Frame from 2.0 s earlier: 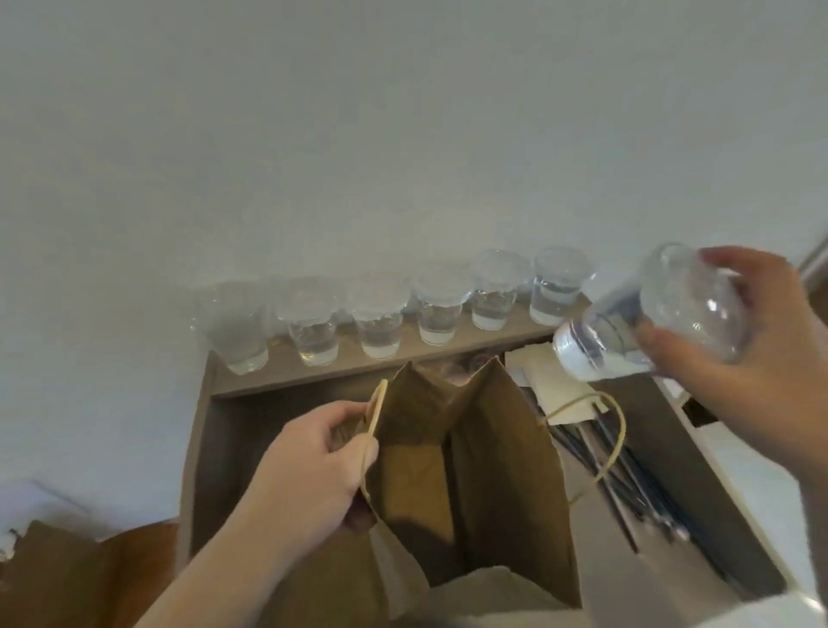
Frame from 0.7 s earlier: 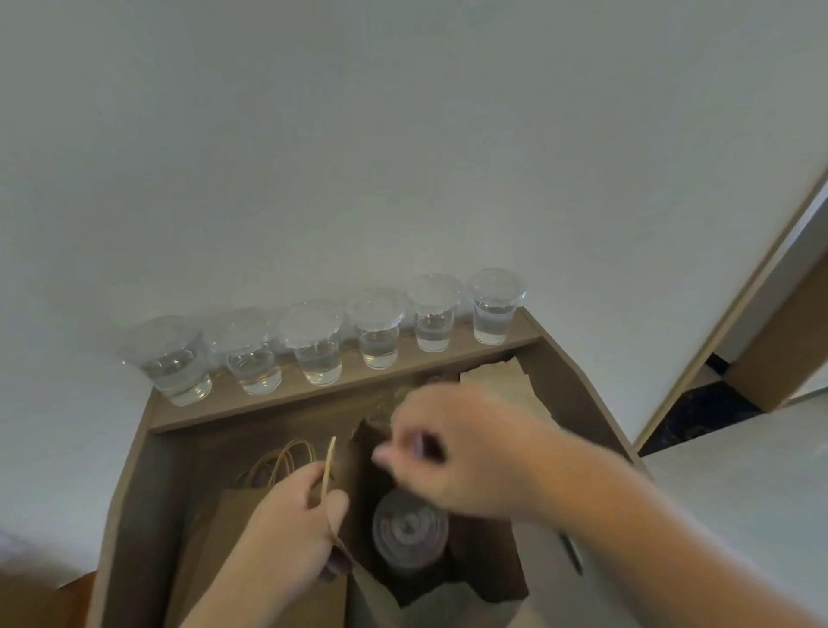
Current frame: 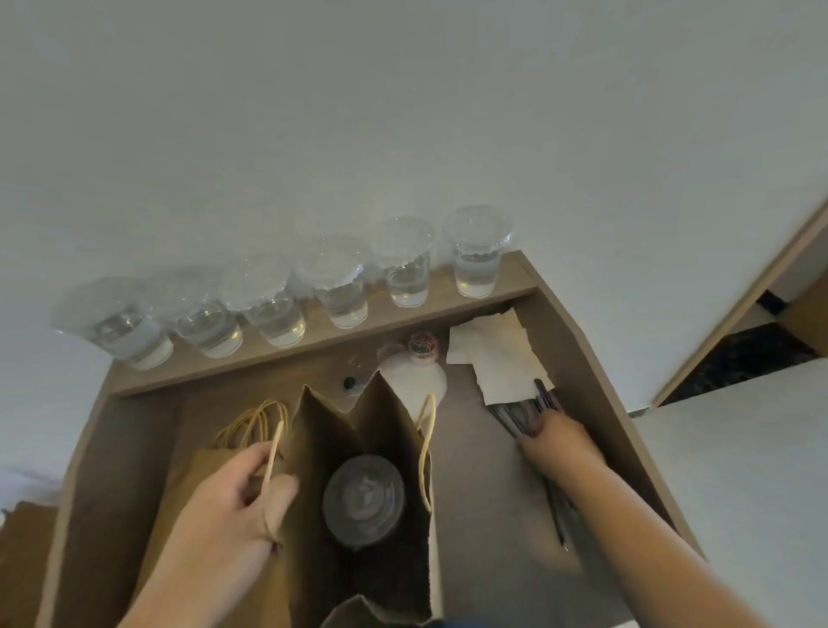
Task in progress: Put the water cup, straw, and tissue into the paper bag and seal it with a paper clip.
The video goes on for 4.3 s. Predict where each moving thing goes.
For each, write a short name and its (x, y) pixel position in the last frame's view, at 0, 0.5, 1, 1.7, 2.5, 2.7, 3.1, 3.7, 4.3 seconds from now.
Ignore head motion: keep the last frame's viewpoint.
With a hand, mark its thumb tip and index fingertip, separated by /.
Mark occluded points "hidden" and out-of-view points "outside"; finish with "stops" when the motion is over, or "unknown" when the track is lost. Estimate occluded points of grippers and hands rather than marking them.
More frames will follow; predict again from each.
brown paper bag: (360, 511) (356, 513) (331, 535) (314, 532) (375, 475) (380, 477) (369, 470) (343, 472) (316, 498)
black wrapped straw: (549, 408) (557, 411) (373, 419) (351, 483) hidden hidden hidden hidden hidden
white tissue: (505, 359) (505, 359) (505, 359) (505, 359) (505, 359) (505, 359) (493, 344) (508, 330) (343, 475)
left hand: (303, 468)/(319, 442) (294, 473)/(301, 460) (285, 472)/(277, 419) (255, 479)/(246, 416) (235, 443)/(293, 446) (309, 490)/(288, 467) (295, 545)/(271, 478) (286, 537)/(269, 476) (265, 516)/(250, 468)
right hand: (518, 437)/(534, 435) (540, 411)/(546, 432) (269, 531)/(271, 517) (359, 554)/(394, 552) (425, 402)/(442, 418) (424, 362)/(411, 370) (487, 387)/(498, 355) (520, 325)/(520, 348) (275, 425)/(258, 354)

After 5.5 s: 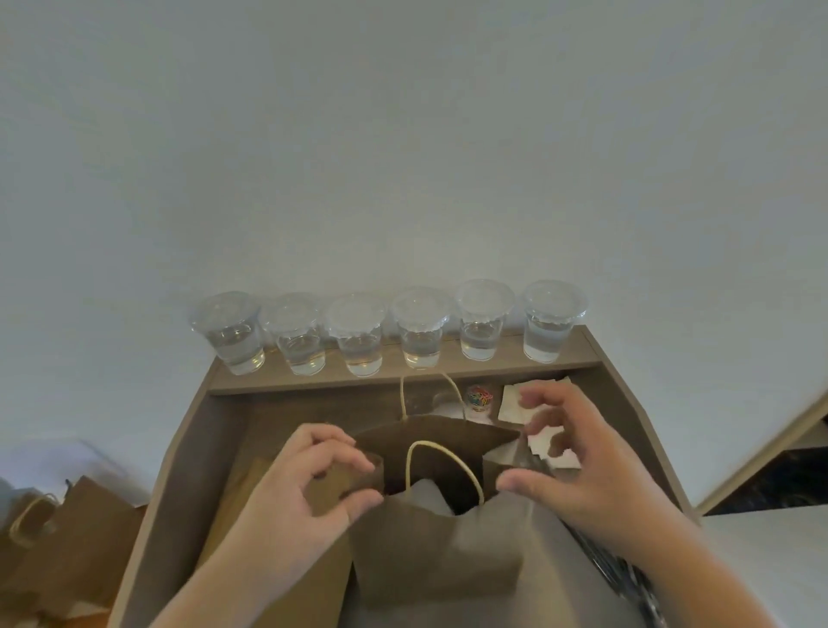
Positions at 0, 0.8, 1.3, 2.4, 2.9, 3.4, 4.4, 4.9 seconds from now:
brown paper bag: (440, 518) (442, 530) (455, 534) (442, 551) (442, 551) (442, 551) (445, 557) (439, 558)
green paper clip: hidden hidden hidden (434, 413) (424, 424) (435, 437) (443, 488) (428, 486)
left hand: (382, 503)/(370, 460) (386, 485)/(384, 491) (399, 489)/(391, 468) (412, 427)/(420, 416) (424, 407)/(425, 435) (434, 430)/(426, 445) (441, 498)/(425, 500) (434, 491)/(433, 487)
right hand: (498, 485)/(514, 389) (523, 417)/(480, 467) (486, 398)/(481, 408) (437, 412)/(428, 405) (435, 428)/(421, 423) (436, 442)/(408, 406) (446, 481)/(448, 479) (432, 486)/(433, 479)

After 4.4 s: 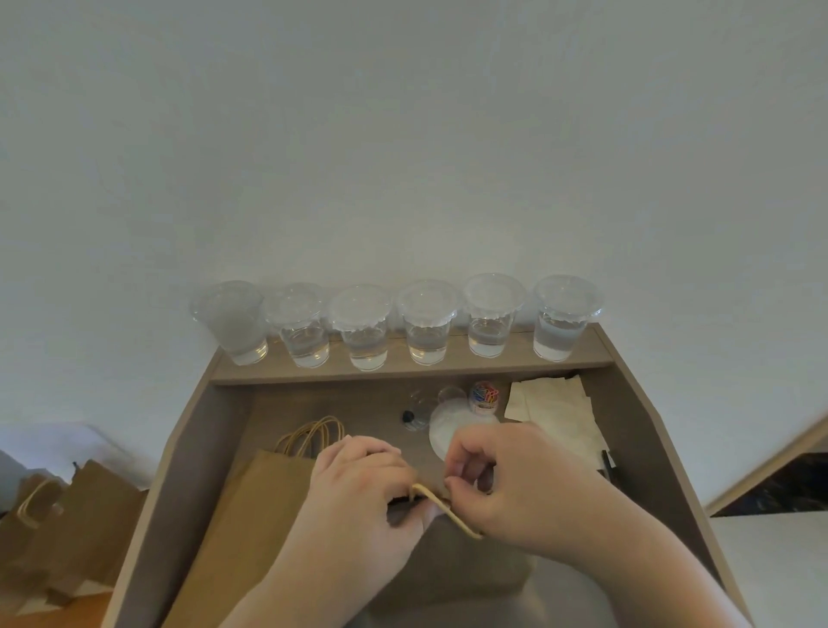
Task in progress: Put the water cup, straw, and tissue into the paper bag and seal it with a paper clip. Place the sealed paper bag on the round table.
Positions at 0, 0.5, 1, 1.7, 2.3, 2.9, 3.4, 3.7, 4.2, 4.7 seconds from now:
brown paper bag: (446, 559) (440, 560) (440, 562) (428, 542) outside hidden hidden hidden outside outside
green paper clip: (445, 493) (430, 492) (432, 490) (477, 558) outside hidden hidden hidden hidden hidden
left hand: (443, 505)/(427, 503) (436, 496)/(435, 491) (435, 495)/(437, 486) (383, 498)/(390, 480) outside/(422, 608) unknown
right hand: (449, 487)/(451, 485) (434, 492)/(436, 484) (430, 480)/(439, 483) (497, 526)/(475, 490) outside unknown

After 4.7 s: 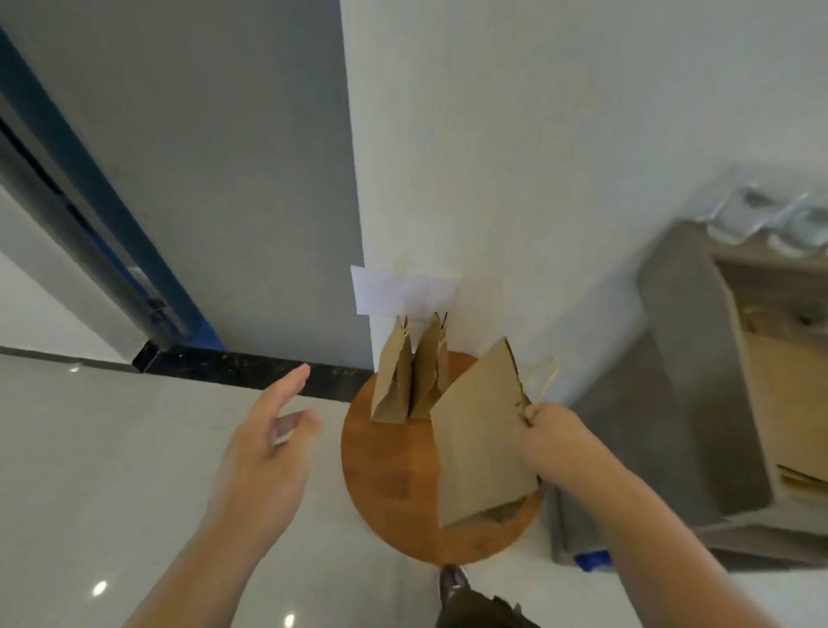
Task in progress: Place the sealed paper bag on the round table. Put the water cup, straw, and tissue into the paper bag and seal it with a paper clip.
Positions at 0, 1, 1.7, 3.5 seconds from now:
brown paper bag: (481, 438) (465, 368) stops
brown paper bag: (789, 401) (789, 401) (789, 401) (747, 399)
left hand: (315, 403)/(307, 357) (403, 317)/(398, 289) (447, 344)/(453, 295) outside
right hand: (513, 416)/(519, 442) (470, 353)/(478, 363) (564, 367)/(596, 354) outside

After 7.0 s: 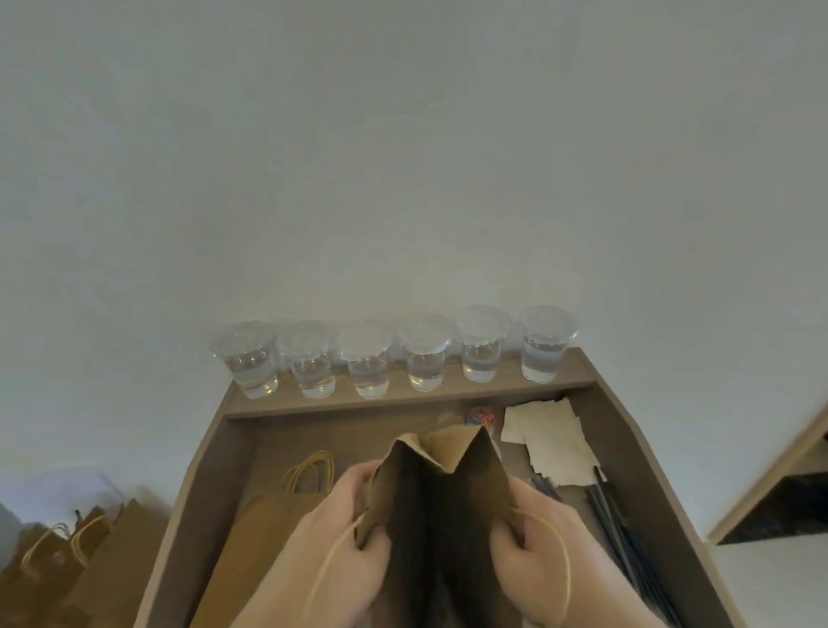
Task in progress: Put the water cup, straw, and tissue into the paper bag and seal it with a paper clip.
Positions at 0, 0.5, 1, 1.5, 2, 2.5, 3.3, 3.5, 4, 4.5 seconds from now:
brown paper bag: (437, 531) (439, 593) (443, 560) (425, 554) (469, 533) (466, 543) (407, 564) (408, 550) (425, 552) (429, 544)
lidded plastic water cup: (545, 343) (545, 343) (545, 343) (545, 343) (545, 342) (462, 369) (411, 532) (408, 540) (399, 563) (422, 550)
left hand: (385, 514)/(397, 462) (393, 534)/(412, 484) (353, 548)/(385, 472) (391, 508)/(390, 451) (412, 493)/(407, 446) (407, 488)/(405, 447) (365, 518)/(371, 459) (348, 522)/(363, 460) (363, 514)/(371, 463) (352, 531)/(364, 471)
right hand: (489, 521)/(473, 511) (475, 561)/(457, 492) (514, 508)/(505, 497) (545, 404)/(525, 400) (519, 340)/(545, 300) (439, 379)/(451, 298) (406, 552)/(415, 486) (399, 561)/(402, 493) (371, 531)/(374, 495) (552, 464)/(549, 479)

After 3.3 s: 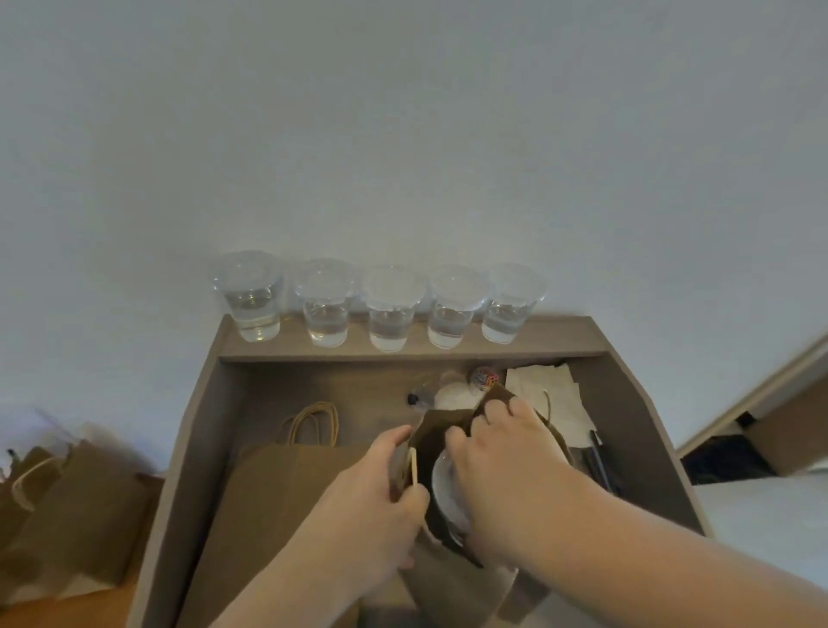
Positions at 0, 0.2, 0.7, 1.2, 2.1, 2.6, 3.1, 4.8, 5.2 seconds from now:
brown paper bag: (472, 531) (482, 519) (493, 520) (487, 509) (512, 501) (503, 489) (518, 487) (498, 510) (490, 510)
lidded plastic water cup: (449, 492) (450, 501) (454, 527) (491, 509) stops
white tissue: (554, 399) (554, 399) (554, 399) (554, 399) (554, 399) (554, 399) (548, 390) (462, 511) (462, 511)
left hand: (423, 483)/(422, 420) (411, 489)/(416, 422) (421, 479)/(423, 425) (404, 495)/(417, 433) (442, 476)/(445, 424) (439, 476)/(444, 424) (453, 472)/(435, 427) (408, 439)/(432, 408) (404, 508)/(418, 506)
right hand: (465, 517)/(465, 449) (442, 522)/(435, 453) (451, 502)/(443, 462) (580, 429)/(575, 443) (631, 365)/(627, 355) (643, 360)/(629, 359) (535, 415)/(544, 397) outside/(556, 607) outside/(510, 556)

